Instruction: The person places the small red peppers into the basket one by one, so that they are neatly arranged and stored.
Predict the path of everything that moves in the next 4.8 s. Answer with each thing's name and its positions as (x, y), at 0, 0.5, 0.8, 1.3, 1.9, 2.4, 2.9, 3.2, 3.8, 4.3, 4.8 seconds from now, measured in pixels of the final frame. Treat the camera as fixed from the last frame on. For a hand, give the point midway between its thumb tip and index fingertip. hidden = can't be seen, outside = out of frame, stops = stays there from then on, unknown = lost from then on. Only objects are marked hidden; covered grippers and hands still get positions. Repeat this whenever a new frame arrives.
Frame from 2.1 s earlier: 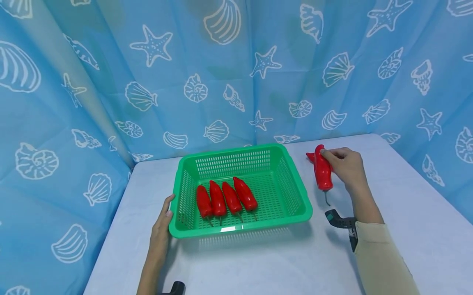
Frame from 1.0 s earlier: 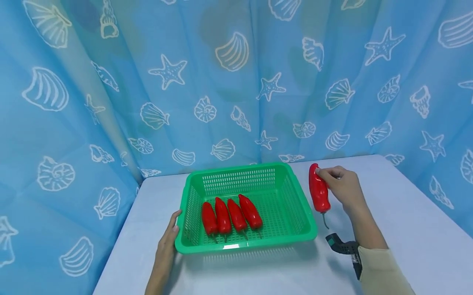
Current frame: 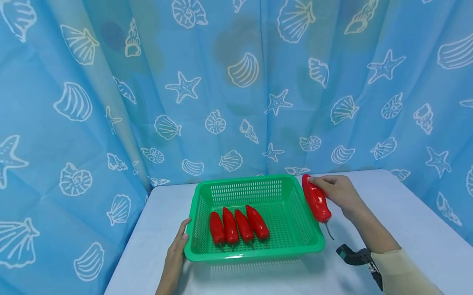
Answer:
red pepper: (316, 200) (303, 201) (297, 200) (286, 201) (280, 207) (275, 210) (275, 215) (273, 218) (273, 224) (281, 219) (281, 219)
right hand: (312, 181) (297, 182) (290, 182) (279, 185) (272, 193) (271, 196) (269, 200) (269, 201) (268, 207) (272, 200) (280, 183)

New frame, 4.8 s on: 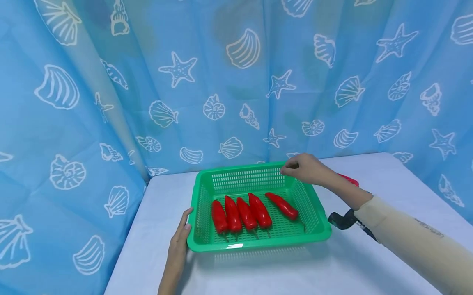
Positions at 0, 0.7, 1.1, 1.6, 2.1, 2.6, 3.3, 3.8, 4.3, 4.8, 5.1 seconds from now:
red pepper: (347, 179) (347, 179) (347, 179) (347, 179) (347, 179) (339, 181) (335, 177) (336, 178) (343, 182) stops
right hand: (283, 171) (311, 163) (322, 165) (330, 167) (330, 170) (329, 174) (328, 177) (330, 178) (331, 174) (330, 171) (328, 169)

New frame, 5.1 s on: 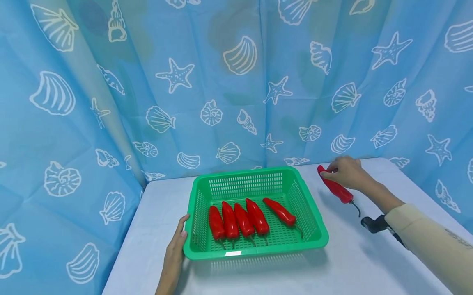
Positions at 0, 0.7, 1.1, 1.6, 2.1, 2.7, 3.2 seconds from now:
red pepper: (336, 187) (332, 185) (323, 183) (308, 188) (293, 194) (290, 202) (288, 204)
right hand: (325, 174) (321, 171) (313, 169) (297, 174) (286, 185) (285, 188) (285, 191)

